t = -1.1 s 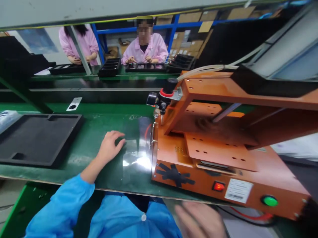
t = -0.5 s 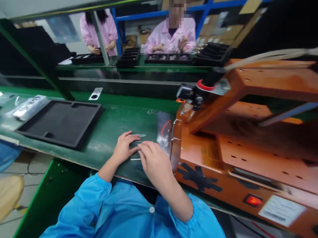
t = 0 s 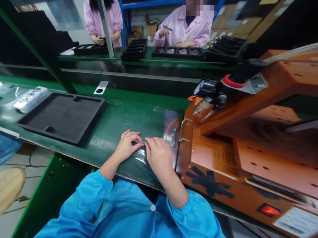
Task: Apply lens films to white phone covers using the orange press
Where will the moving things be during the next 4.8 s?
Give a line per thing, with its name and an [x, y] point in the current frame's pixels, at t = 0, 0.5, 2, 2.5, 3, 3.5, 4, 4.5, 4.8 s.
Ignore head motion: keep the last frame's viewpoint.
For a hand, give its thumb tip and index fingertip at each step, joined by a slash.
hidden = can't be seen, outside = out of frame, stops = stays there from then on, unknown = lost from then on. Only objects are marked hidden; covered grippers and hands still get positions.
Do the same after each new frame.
white phone cover with round black camera lens: [101, 87] [101, 87] [101, 87] [113, 84] [135, 133] [139, 158] [139, 164] [139, 162] [140, 162]
small clear lens film: [143, 142] [140, 144] hidden hidden hidden hidden [139, 151] stops
left hand: [142, 144]/[140, 144] [141, 145]/[141, 145] [125, 93]/[122, 91] [114, 89]/[109, 89] [125, 122]/[125, 124] [128, 169]/[129, 150] [142, 183]/[139, 167] stops

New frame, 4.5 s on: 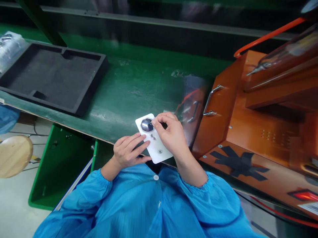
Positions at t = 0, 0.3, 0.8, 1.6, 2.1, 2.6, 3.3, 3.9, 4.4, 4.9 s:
white phone cover with round black camera lens: [154, 138] [153, 138] [153, 138] [152, 138] [153, 136] [286, 155] outside outside outside outside
small clear lens film: [148, 125] [148, 125] [147, 124] [147, 124] [147, 124] [270, 126] outside outside hidden hidden
left hand: [153, 158]/[150, 142] [152, 158]/[149, 142] [152, 158]/[151, 142] [152, 157]/[150, 141] [145, 158]/[147, 143] [115, 132]/[123, 133] [127, 140]/[132, 140] [127, 138]/[133, 140] [137, 136]/[141, 138] [195, 159]/[197, 163]
right hand: [154, 121]/[151, 125] [153, 121]/[151, 125] [153, 121]/[151, 124] [153, 120]/[152, 124] [147, 156]/[146, 144] [291, 203]/[279, 182] [293, 138]/outside outside/[314, 134] unknown

